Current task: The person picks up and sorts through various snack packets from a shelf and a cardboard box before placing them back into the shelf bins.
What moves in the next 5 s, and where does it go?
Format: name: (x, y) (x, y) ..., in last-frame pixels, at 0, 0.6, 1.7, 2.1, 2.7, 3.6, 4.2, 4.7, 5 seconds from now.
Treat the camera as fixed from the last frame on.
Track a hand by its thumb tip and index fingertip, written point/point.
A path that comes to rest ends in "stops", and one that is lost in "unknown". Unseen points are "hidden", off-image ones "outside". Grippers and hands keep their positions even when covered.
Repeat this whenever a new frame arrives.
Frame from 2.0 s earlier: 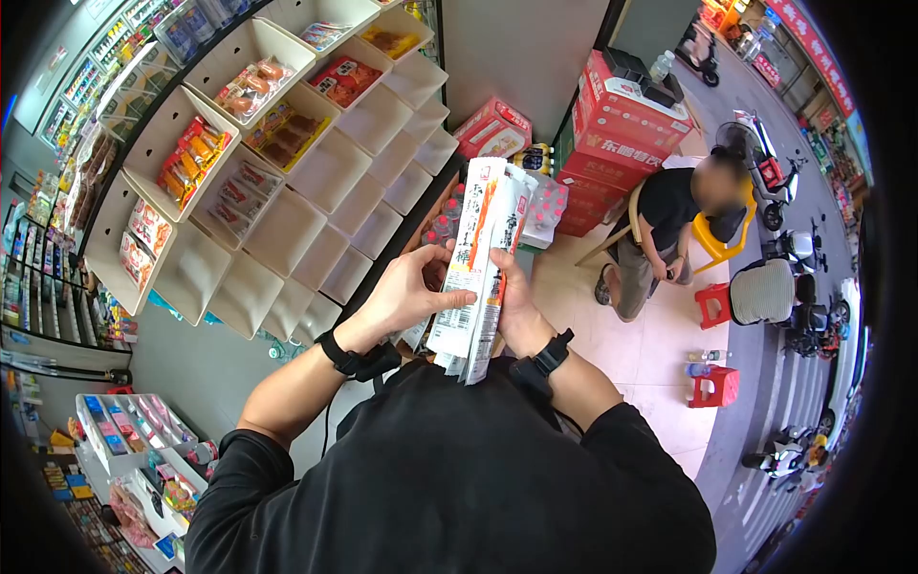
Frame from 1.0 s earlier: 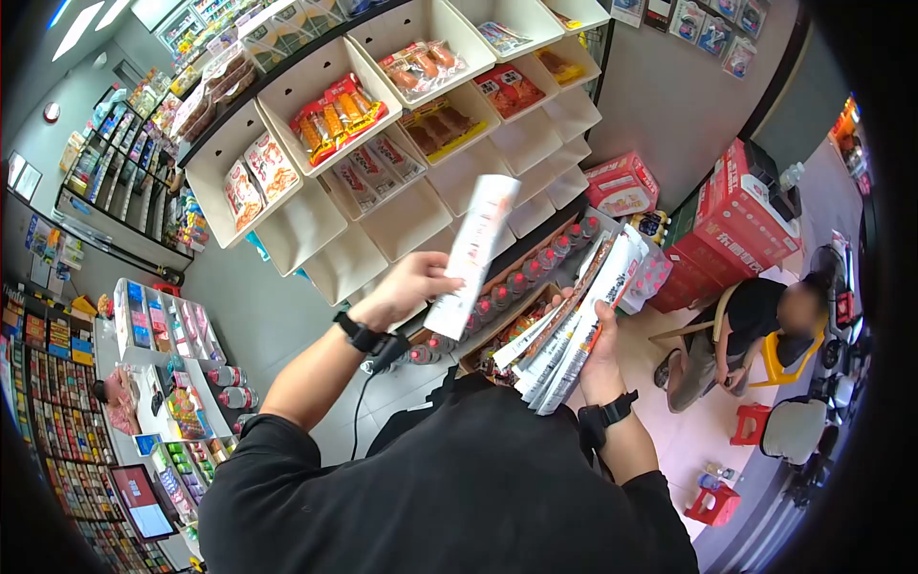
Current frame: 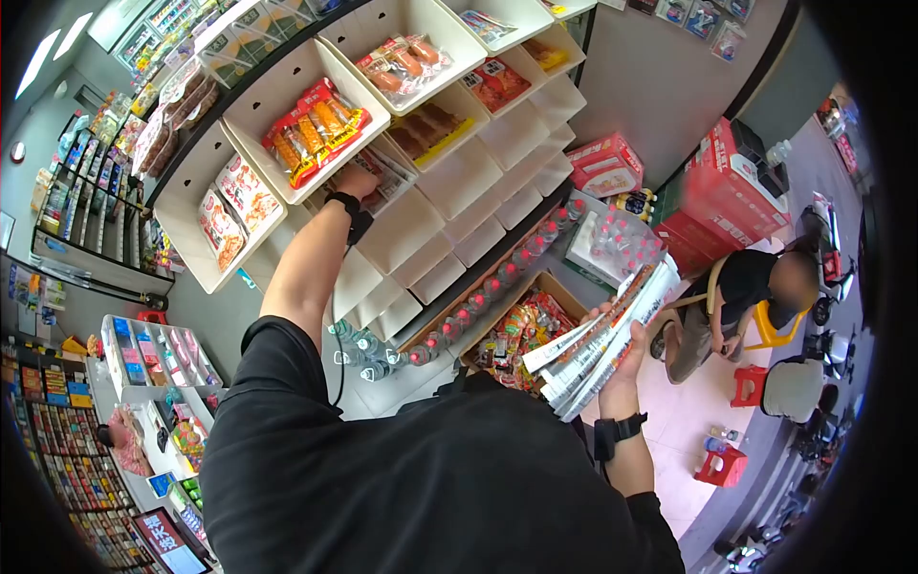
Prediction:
bunch of long white snack packets: (610, 339) (608, 341) (622, 336) (628, 345) (613, 350) (613, 344) (627, 344) (627, 348) (630, 358)
long white snack packet: hidden hidden (572, 285) (370, 205) (354, 186) hidden hidden hidden hidden
long white snack packet: hidden hidden hidden hidden hidden hidden hidden (612, 309) (413, 231)
left hand: (385, 180)/(372, 172) (566, 345)/(556, 331) (550, 315)/(540, 311) (381, 227)/(380, 232) (359, 194)/(355, 186) (506, 266)/(499, 256) (599, 359)/(590, 348) (580, 323)/(572, 317) (402, 260)/(400, 246)
right hand: (639, 323)/(613, 300) (634, 328)/(599, 304) (643, 331)/(608, 307) (660, 333)/(628, 311) (645, 342)/(615, 316) (642, 339)/(602, 312) (643, 332)/(612, 309) (649, 335)/(613, 313) (663, 345)/(634, 320)

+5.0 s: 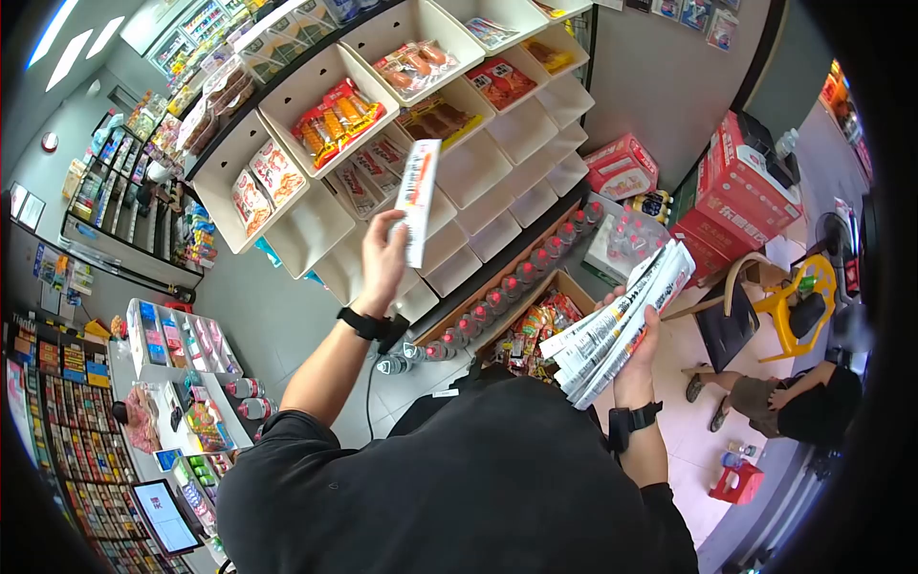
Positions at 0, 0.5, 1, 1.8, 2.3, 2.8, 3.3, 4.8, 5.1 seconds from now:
bunch of long white snack packets: (622, 324) (610, 325) (613, 325) (609, 327) (608, 321) (620, 312) (628, 322) (611, 310) (608, 308)
long white snack packet: (416, 201) (368, 171) (366, 170) (355, 178) hidden hidden hidden hidden hidden
long white snack packet: hidden hidden hidden hidden hidden hidden (598, 302) (397, 194) (390, 165)
left hand: (406, 226)/(404, 214) (384, 177)/(374, 180) (381, 192)/(374, 189) (379, 196)/(378, 198) (380, 187)/(377, 187) (589, 314)/(582, 305) (598, 321)/(596, 315) (394, 187)/(400, 191) (386, 156)/(376, 150)
right hand: (654, 309)/(626, 288) (643, 306)/(610, 291) (644, 305)/(615, 290) (640, 310)/(612, 292) (637, 308)/(602, 290) (645, 301)/(615, 267) (656, 311)/(620, 271) (633, 293)/(612, 272) (629, 294)/(612, 274)

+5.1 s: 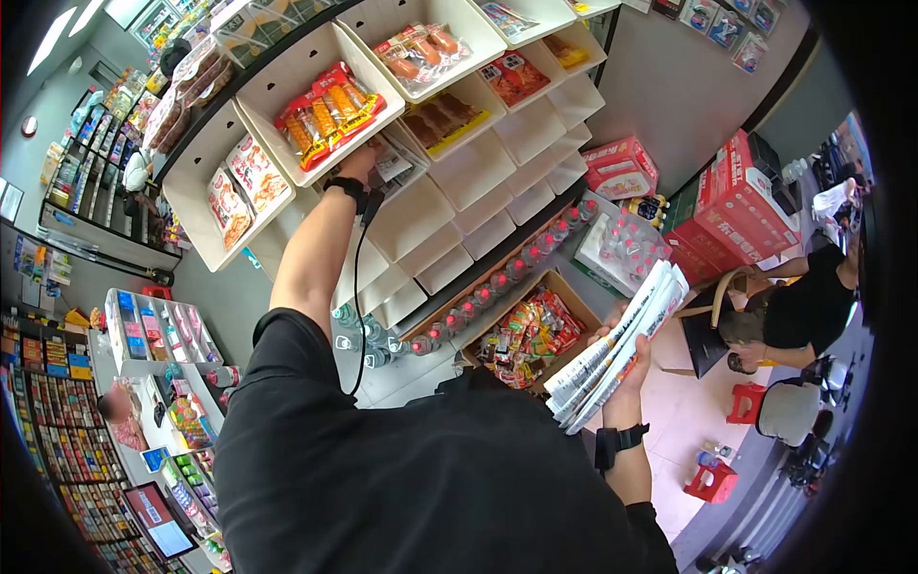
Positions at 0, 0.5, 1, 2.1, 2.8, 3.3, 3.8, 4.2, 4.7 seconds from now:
bunch of long white snack packets: (618, 346) (609, 343) (585, 331) (652, 294) (615, 314) (623, 323) (600, 300) (595, 306) (624, 317)
long white snack packet: hidden hidden hidden (644, 277) (377, 171) (370, 175) hidden hidden hidden
long white snack packet: hidden hidden hidden hidden hidden hidden hidden (565, 296) (384, 176)
left hand: (379, 149)/(368, 142) (394, 147)/(383, 137) (536, 341)/(528, 322) (647, 293)/(638, 282) (364, 157)/(358, 152) (382, 143)/(372, 131) (595, 332)/(574, 297) (580, 307)/(575, 291) (376, 173)/(380, 174)
right hand: (643, 337)/(624, 309) (632, 332)/(616, 305) (603, 315)/(580, 299) (658, 278)/(635, 267) (634, 293)/(610, 286) (642, 307)/(621, 294) (598, 280)/(589, 269) (592, 290)/(577, 271) (634, 303)/(620, 292)

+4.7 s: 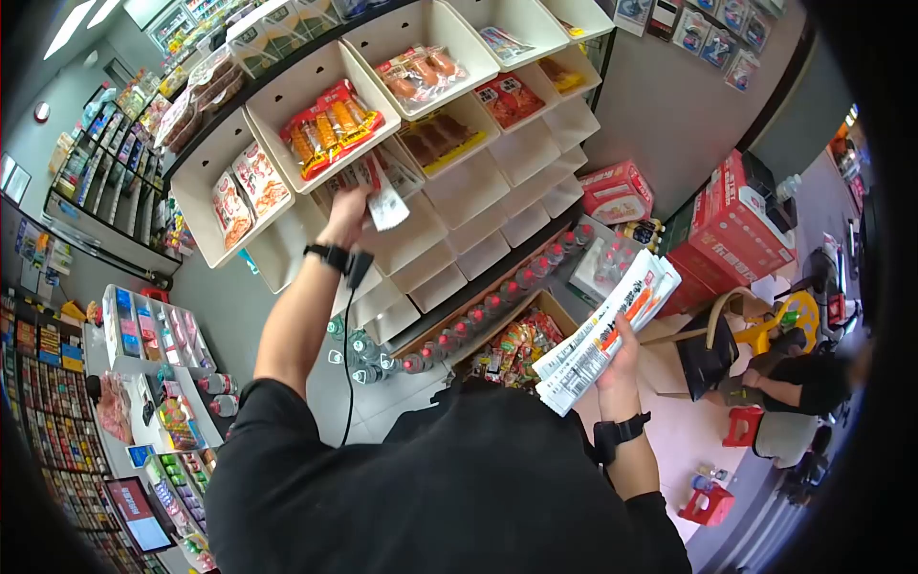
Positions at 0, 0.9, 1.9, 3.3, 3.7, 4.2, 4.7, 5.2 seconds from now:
long white snack packet: hidden hidden (454, 246) (390, 170) stops
long white snack packet: hidden hidden hidden hidden hidden (589, 311) (505, 271) (353, 197)
left hand: (373, 187)/(376, 188) (449, 190)/(438, 185) (448, 257)/(442, 253) (410, 199)/(403, 188) (506, 262)/(500, 240) (578, 333)/(569, 312) (499, 279)/(491, 278) (356, 191)/(347, 185)
right hand: (618, 316)/(605, 306) (606, 312)/(597, 301) (611, 305)/(597, 294) (614, 318)/(603, 306) (606, 312)/(599, 297) (609, 304)/(593, 292) (600, 306)/(591, 299) (608, 313)/(598, 310)

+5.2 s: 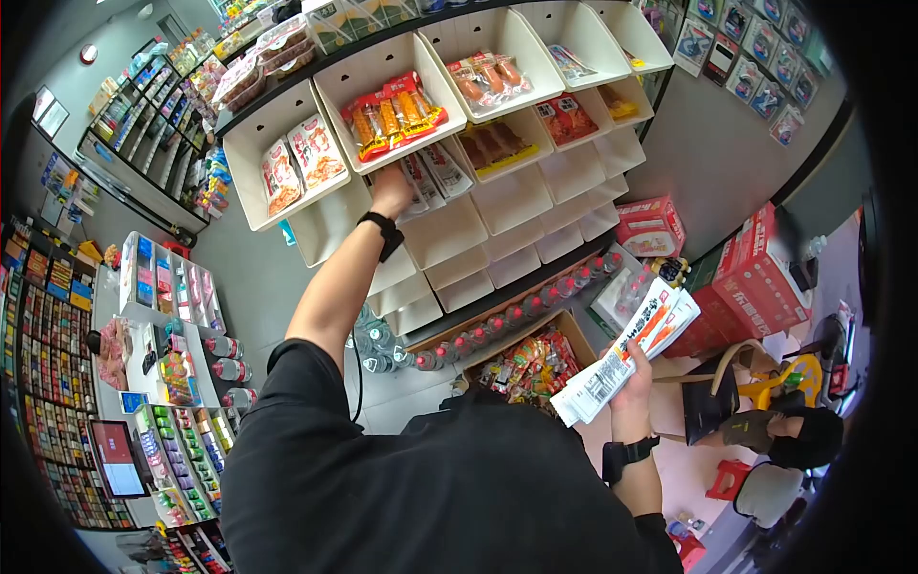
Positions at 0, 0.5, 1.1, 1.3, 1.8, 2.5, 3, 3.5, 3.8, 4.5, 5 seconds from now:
bunch of long white snack packets: (625, 352) (623, 355) (629, 339) (621, 341) (625, 351) (627, 362) (622, 358) (615, 353) (613, 349) (619, 351) (636, 368)
long white snack packet: hidden hidden (618, 335) (616, 341) (565, 308) (427, 175) (427, 176) (424, 174) hidden hidden hidden
long white snack packet: hidden hidden hidden hidden hidden hidden hidden hidden hidden (588, 296) (434, 192)
left hand: (408, 182)/(399, 174) (423, 198)/(421, 180) (591, 362)/(578, 347) (585, 358)/(575, 345) (534, 317)/(533, 307) (444, 188)/(433, 172) (443, 191)/(437, 174) (456, 199)/(446, 179) (540, 270)/(529, 257) (560, 324)/(558, 325) (443, 206)/(443, 206)
right hand: (632, 339)/(622, 335) (629, 343)/(618, 337) (623, 324)/(618, 310) (625, 325)/(616, 311) (640, 328)/(620, 334) (648, 340)/(634, 343) (642, 338)/(627, 341) (633, 332)/(619, 330) (621, 333)/(603, 329) (624, 333)/(627, 323) (646, 349)/(647, 341)

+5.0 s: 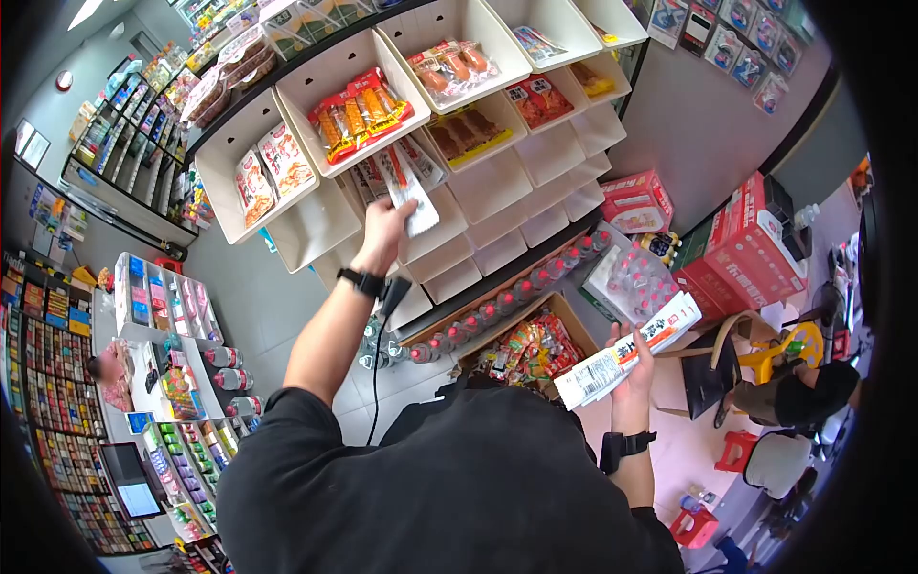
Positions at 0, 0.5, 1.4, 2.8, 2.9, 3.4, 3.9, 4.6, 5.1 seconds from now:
bunch of long white snack packets: (627, 352) (632, 360) (609, 333) (613, 336) (610, 335) (585, 314) (593, 321) (614, 338) (614, 339)
long white snack packet: (406, 188) (423, 165) hidden hidden hidden hidden hidden hidden hidden
long white snack packet: hidden hidden (620, 340) (390, 185) (387, 183) (387, 183) (387, 183) hidden hidden
long white snack packet: hidden hidden hidden hidden hidden (578, 313) (555, 286) (369, 185) (364, 182)
left hand: (416, 201)/(417, 201) (426, 164)/(416, 155) (576, 353)/(569, 330) (388, 171)/(383, 169) (407, 175)/(397, 173) (558, 347)/(549, 331) (521, 309)/(512, 300) (376, 178)/(372, 170) (389, 207)/(384, 209)
right hand: (636, 333)/(637, 323) (643, 343)/(645, 334) (610, 314)/(600, 302) (617, 321)/(612, 311) (613, 319)/(608, 309) (590, 296)/(572, 297) (595, 304)/(585, 301) (618, 321)/(609, 321) (617, 324)/(607, 323)

